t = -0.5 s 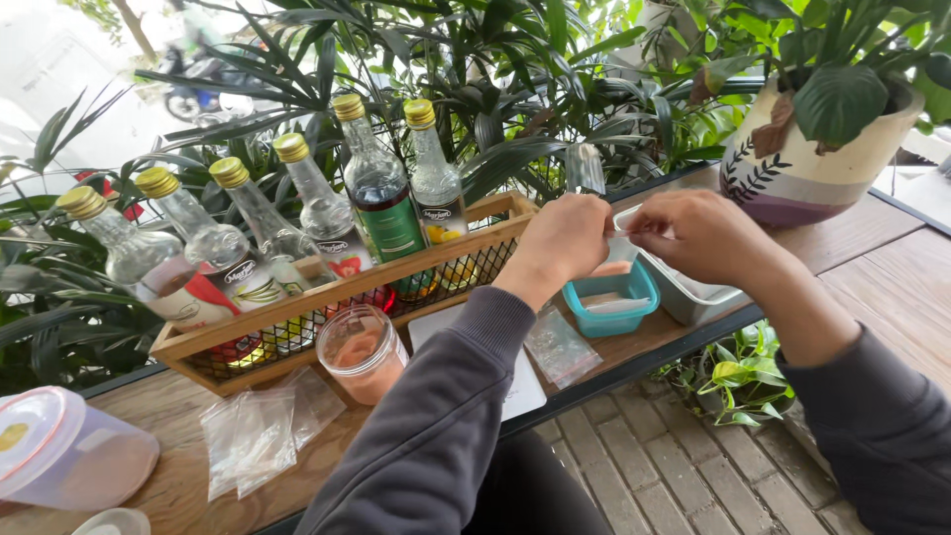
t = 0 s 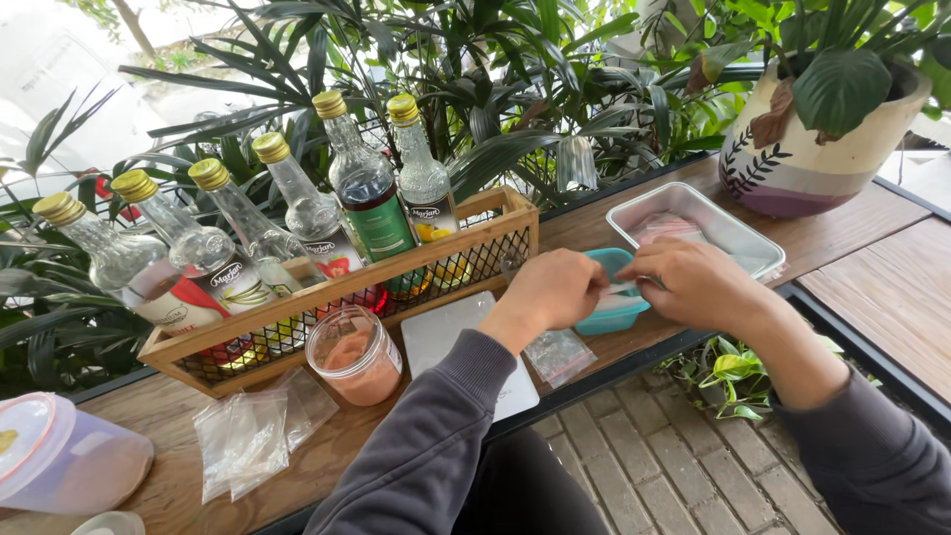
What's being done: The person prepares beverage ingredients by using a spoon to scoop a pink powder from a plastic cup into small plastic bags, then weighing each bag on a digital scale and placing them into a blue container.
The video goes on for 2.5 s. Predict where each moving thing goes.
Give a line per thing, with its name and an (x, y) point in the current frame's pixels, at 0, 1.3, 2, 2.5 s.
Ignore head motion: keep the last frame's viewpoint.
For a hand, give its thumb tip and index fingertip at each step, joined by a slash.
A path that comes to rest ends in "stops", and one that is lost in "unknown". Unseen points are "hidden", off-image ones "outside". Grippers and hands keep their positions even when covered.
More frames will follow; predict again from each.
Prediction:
small empty clear plastic bag: (259, 446) (248, 442) (280, 447) (275, 441)
left hand: (598, 292)/(599, 293) (265, 458)/(257, 450) (227, 472)/(246, 435) (249, 459)/(250, 445)
right hand: (636, 285)/(631, 286) (292, 460)/(279, 449) (315, 428)/(318, 430) (308, 434)/(312, 424)

